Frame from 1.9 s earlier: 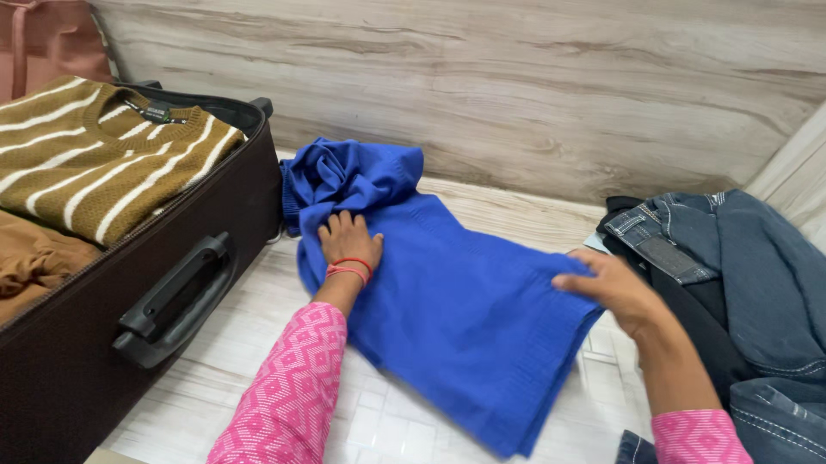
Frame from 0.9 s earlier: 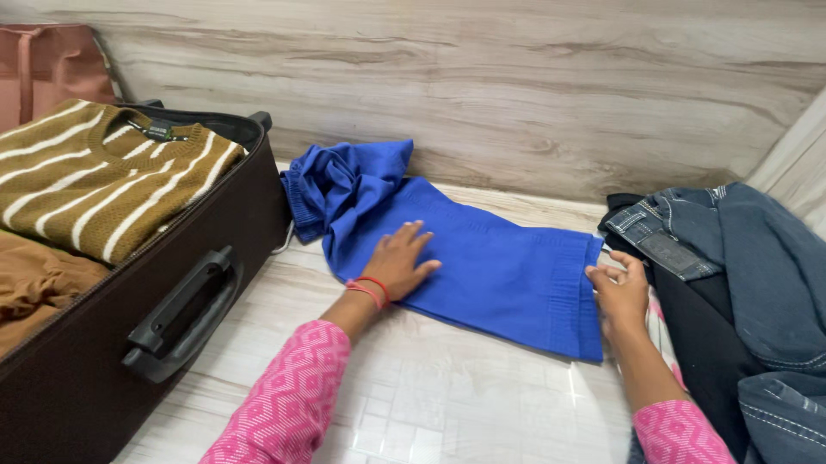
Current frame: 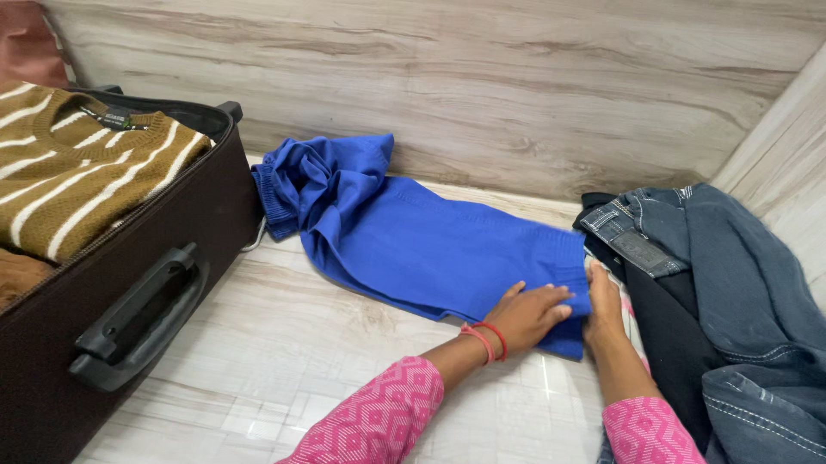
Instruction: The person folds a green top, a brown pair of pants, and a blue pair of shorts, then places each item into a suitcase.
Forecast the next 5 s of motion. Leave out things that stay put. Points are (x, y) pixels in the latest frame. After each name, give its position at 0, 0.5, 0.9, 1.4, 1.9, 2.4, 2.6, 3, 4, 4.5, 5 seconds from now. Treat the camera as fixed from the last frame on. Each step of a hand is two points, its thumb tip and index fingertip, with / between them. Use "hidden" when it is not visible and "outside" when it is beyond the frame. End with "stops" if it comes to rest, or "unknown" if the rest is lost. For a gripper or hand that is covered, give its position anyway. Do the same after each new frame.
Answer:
blue drawstring pants: (419, 245) (430, 236) (456, 234) (517, 277) (444, 250) (447, 258) (446, 257) (422, 220) (528, 281) (520, 283) (521, 286)
left hand: (565, 304)/(569, 291) (533, 337)/(543, 270) (491, 316)/(509, 281) (587, 332)/(599, 334) (498, 274)/(495, 262) (505, 375)/(534, 345) (522, 340)/(523, 332) (468, 208)/(468, 209) (544, 390)/(539, 333) (367, 218)/(355, 203) (336, 221)/(314, 232)
right hand: (591, 264)/(571, 266) (609, 270)/(600, 263) (639, 263)/(671, 228) (735, 241)/(741, 202) (575, 256)/(566, 251) (579, 271)/(573, 270) (585, 263)/(578, 262) (642, 228)/(603, 264) unknown

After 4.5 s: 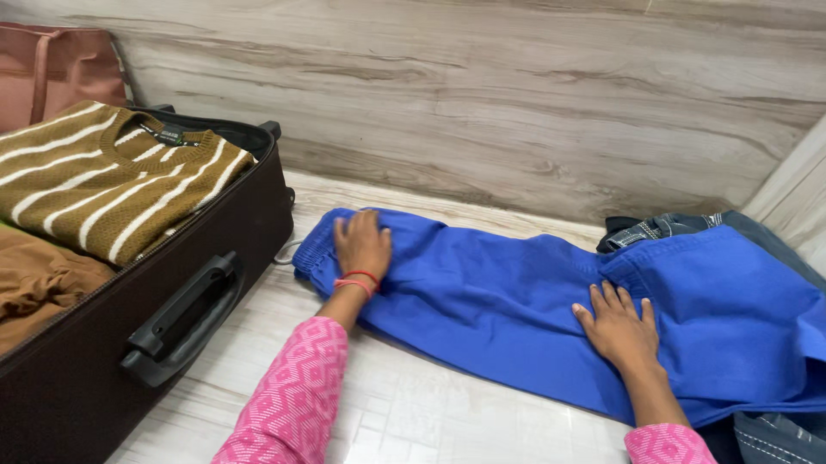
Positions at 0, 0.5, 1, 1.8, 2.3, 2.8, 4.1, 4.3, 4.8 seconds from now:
blue drawstring pants: (542, 303) (544, 306) (539, 298) (534, 312) (469, 302) (450, 286) (502, 364) (474, 342) (467, 342)
left hand: (393, 234)/(382, 218) (363, 235)/(341, 245) (351, 192)/(341, 160) (484, 298)/(480, 263) (401, 269)/(391, 244) (523, 313)/(519, 281) (565, 267)/(591, 289) (511, 238)/(547, 260) (513, 279)/(495, 233)
right hand: (573, 308)/(592, 283) (428, 364)/(436, 312) (437, 347)/(445, 304) (409, 384)/(422, 330) (500, 324)/(518, 291) (574, 291)/(577, 275) (710, 259)/(677, 226) (636, 261)/(604, 229) (528, 312)/(530, 279)

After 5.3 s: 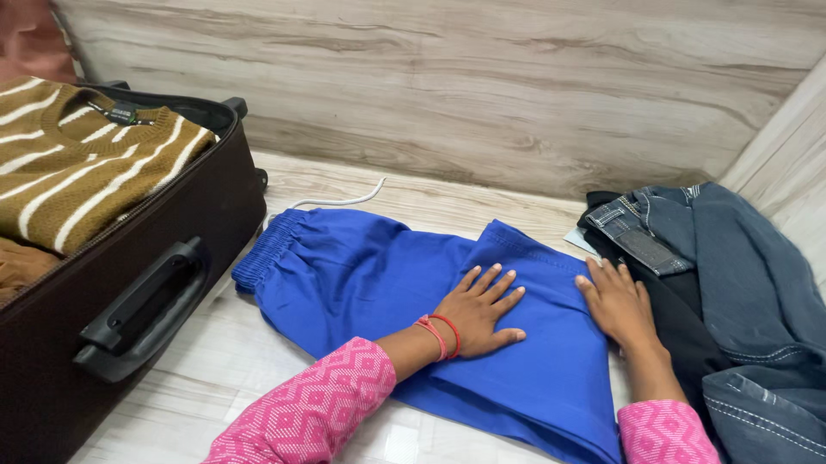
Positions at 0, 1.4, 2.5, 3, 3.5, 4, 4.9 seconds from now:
blue drawstring pants: (432, 303) (431, 315) (435, 326) (394, 282) (527, 295) (460, 318) (396, 320)
left hand: (524, 337)/(520, 287) (570, 355)/(577, 344) (583, 416)/(594, 376) (490, 279)/(477, 244) (536, 300)/(533, 266) (431, 179)/(464, 201) (464, 256)/(470, 222)
right hand: (571, 282)/(582, 258) (597, 264)/(608, 273) (617, 252)/(615, 271) (540, 269)/(547, 273) (670, 249)/(672, 233) (494, 263)/(509, 200) (411, 339)/(409, 298)

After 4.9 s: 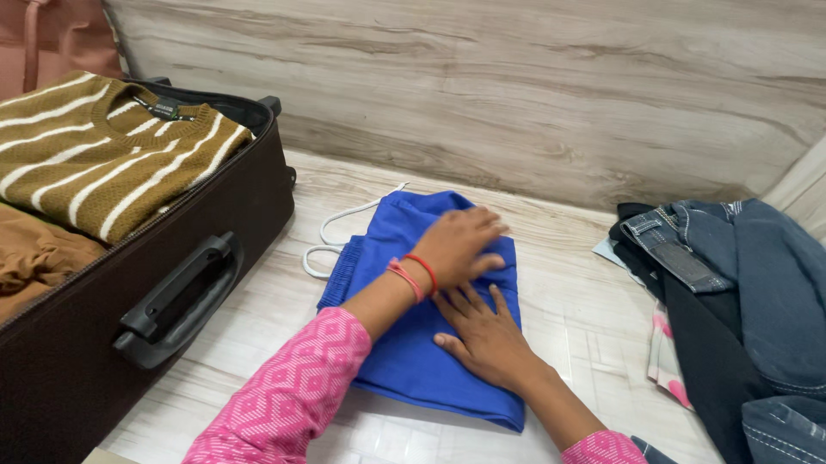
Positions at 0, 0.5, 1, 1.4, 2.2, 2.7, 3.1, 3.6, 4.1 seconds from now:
blue drawstring pants: (419, 322) (404, 323) (391, 320) (385, 307) (387, 323) (451, 342) (444, 347) (462, 348) (475, 341)
left hand: (491, 261)/(498, 226) (487, 243)/(476, 235) (482, 226)/(475, 219) (477, 245)/(472, 242) (427, 227)/(412, 218) (425, 235)/(422, 246) (406, 234)/(408, 246) (408, 240)/(416, 244) (405, 232)/(411, 231)
right hand: (434, 342)/(434, 300) (410, 379)/(397, 333) (393, 401)/(378, 348) (391, 400)/(383, 363) (429, 342)/(427, 325) (514, 288)/(534, 274) (529, 277)/(532, 287) (558, 268)/(558, 280) (570, 265)/(569, 278)

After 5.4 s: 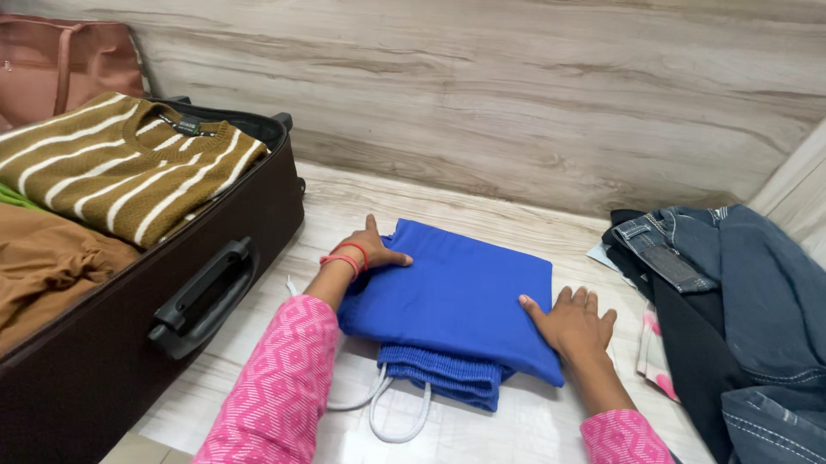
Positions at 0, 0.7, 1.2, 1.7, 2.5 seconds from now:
blue drawstring pants: (452, 303) (446, 301) (372, 150) (55, 136) (98, 157)
left hand: (411, 264)/(372, 222) (389, 282)/(379, 242) (257, 113)/(262, 29) unknown
right hand: (518, 303)/(564, 292) (502, 299)/(509, 284) (455, 184)/(513, 81) (146, 144)/(193, 73) (192, 233)/(206, 212)

